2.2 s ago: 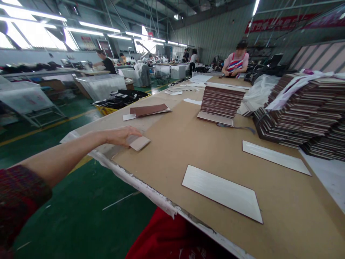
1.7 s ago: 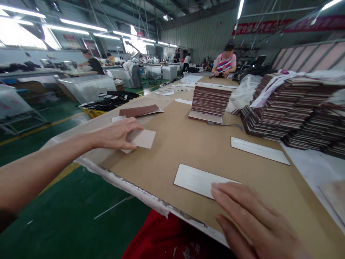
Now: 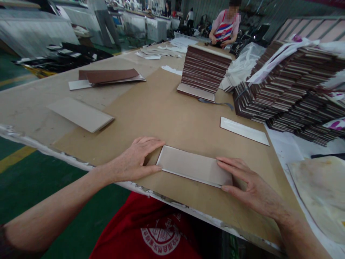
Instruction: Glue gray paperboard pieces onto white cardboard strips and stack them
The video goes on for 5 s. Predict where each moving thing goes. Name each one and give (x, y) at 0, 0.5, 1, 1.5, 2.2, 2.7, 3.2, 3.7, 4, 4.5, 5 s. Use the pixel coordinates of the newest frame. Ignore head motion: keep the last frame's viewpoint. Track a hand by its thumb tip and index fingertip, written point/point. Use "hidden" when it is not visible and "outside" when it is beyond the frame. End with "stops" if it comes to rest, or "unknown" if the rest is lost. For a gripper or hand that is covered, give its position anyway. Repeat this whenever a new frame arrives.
gray paperboard piece: (194, 165) (192, 165) (190, 166) (189, 166) (190, 167) (190, 170) (186, 191) (201, 88) (197, 90) stops
white cardboard strip: (193, 168) (191, 166) (194, 167) (193, 166) (194, 167) (194, 172) (189, 194) (203, 86) (199, 89) (197, 91) (201, 90)
left hand: (162, 168)/(167, 144) (161, 167)/(168, 146) (160, 165)/(165, 153) (159, 165)/(165, 154) (172, 189)/(178, 163) (164, 184)/(173, 163) unknown
right hand: (223, 183)/(216, 163) (221, 182)/(212, 162) (219, 187)/(212, 164) (222, 186)/(212, 168) (205, 196)/(208, 170) (215, 198)/(217, 171) (222, 220)/(214, 198) (224, 98)/(218, 94) (218, 99)/(212, 96) unknown

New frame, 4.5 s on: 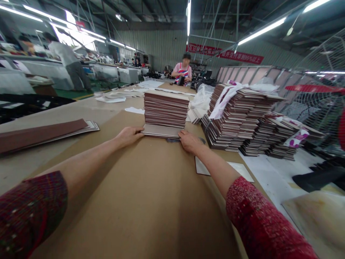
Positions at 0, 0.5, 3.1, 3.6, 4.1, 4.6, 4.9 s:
gray paperboard piece: hidden hidden (25, 195) outside (175, 245) (168, 253) (167, 252)
white cardboard strip: (222, 170) (221, 169) outside outside outside outside outside
left hand: (144, 134)/(145, 131) (179, 162)/(181, 152) outside unknown

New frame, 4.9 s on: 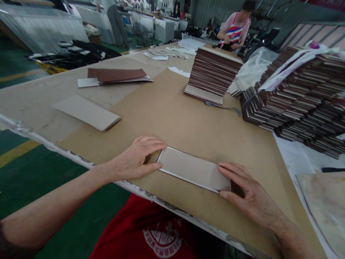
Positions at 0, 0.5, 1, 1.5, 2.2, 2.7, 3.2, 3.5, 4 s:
gray paperboard piece: (193, 168) (192, 169) (190, 169) (190, 169) (194, 171) (184, 202) (203, 139) (210, 91) (204, 94)
white cardboard strip: (192, 170) (193, 170) (194, 170) (194, 170) (197, 172) (188, 205) (209, 139) (213, 90) (206, 93)
left hand: (162, 165)/(168, 147) (161, 166)/(167, 152) (160, 164)/(166, 152) (167, 172)/(175, 162) (169, 184)/(175, 165) (145, 193)/(166, 184) (147, 129)/(173, 129) (185, 86)/(192, 86) (186, 95)/(190, 87)
right hand: (222, 189)/(217, 168) (219, 191)/(215, 168) (220, 194)/(214, 171) (201, 197)/(207, 173) (230, 192)/(227, 171) (207, 248)/(214, 206) (249, 164)/(233, 154) (234, 104)/(229, 101) (223, 105)/(221, 99)

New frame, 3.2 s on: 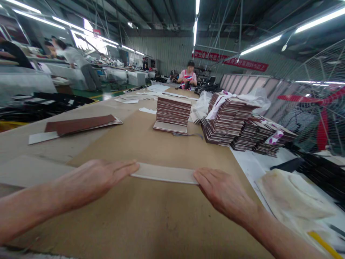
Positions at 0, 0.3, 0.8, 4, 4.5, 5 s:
gray paperboard piece: (164, 173) (172, 126) (170, 127) stops
white cardboard strip: (164, 173) (171, 127) (170, 128) hidden hidden hidden
bunch of brown-and-white strips: (84, 124) (84, 124) hidden (94, 120) (93, 93) (173, 169)
brown-and-white strip: hidden hidden hidden hidden (97, 90) (182, 173)
left hand: (109, 177)/(138, 169) (150, 125)/(157, 123) (155, 130)/(158, 123) (91, 123)/(89, 120) (94, 116)/(92, 103) (175, 184)/(173, 168)
right hand: (206, 184)/(194, 179) (191, 133)/(188, 131) (186, 133)/(184, 129) unknown

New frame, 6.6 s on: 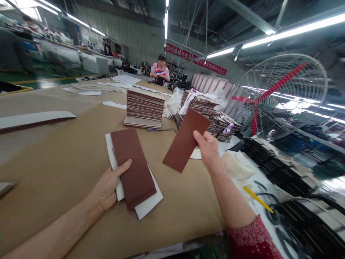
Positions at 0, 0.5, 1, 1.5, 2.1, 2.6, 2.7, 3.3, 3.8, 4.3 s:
bunch of brown-and-white strips: (136, 168) (132, 170) (139, 175) (141, 179) (135, 173) (129, 170) (134, 173) (142, 186) (129, 171) (130, 173)
brown-and-white strip: (187, 140) (194, 170) (191, 169) stops
brown-and-white strip: hidden (133, 165) (140, 170) (151, 168) (204, 143) (197, 189) (197, 192) stops
brown-and-white strip: hidden hidden hidden hidden (140, 164) (134, 163) (137, 165) (156, 173) (201, 211) (203, 221)
brown-and-white strip: hidden hidden hidden hidden hidden hidden hidden (140, 180) (131, 169) (131, 171)
right hand: (191, 133)/(187, 132) (184, 186)/(189, 169) (159, 161)/(160, 158) (155, 152)/(152, 154) (208, 145)/(209, 147) (197, 205)/(194, 201) (193, 201)/(190, 196) (169, 159)/(171, 166) (221, 222)/(211, 214) (192, 225)/(192, 193)

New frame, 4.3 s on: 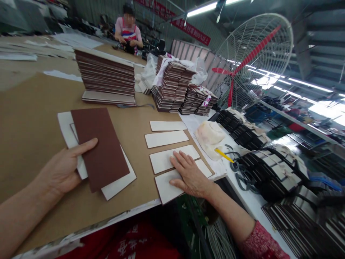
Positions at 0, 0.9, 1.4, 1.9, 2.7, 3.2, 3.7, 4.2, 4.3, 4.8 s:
bunch of brown-and-white strips: (99, 150) (100, 152) (102, 152) (102, 149) outside outside outside outside outside outside
brown-and-white strip: (167, 138) (167, 138) (161, 133) (156, 129) stops
brown-and-white strip: (174, 158) (167, 144) (158, 143) stops
brown-and-white strip: (182, 180) (167, 165) stops
brown-and-white strip: (100, 147) (102, 148) (104, 148) (102, 145) (105, 86) (83, 118) (79, 118) (75, 118) stops
brown-and-white strip: hidden hidden hidden hidden outside (24, 159) (48, 139) (76, 146) (75, 146) (71, 137)
left hand: (101, 144)/(104, 134) (103, 146)/(105, 137) (102, 143)/(105, 138) (104, 141)/(102, 132) outside unknown
right hand: (170, 183)/(170, 160) (159, 156)/(164, 141) unknown

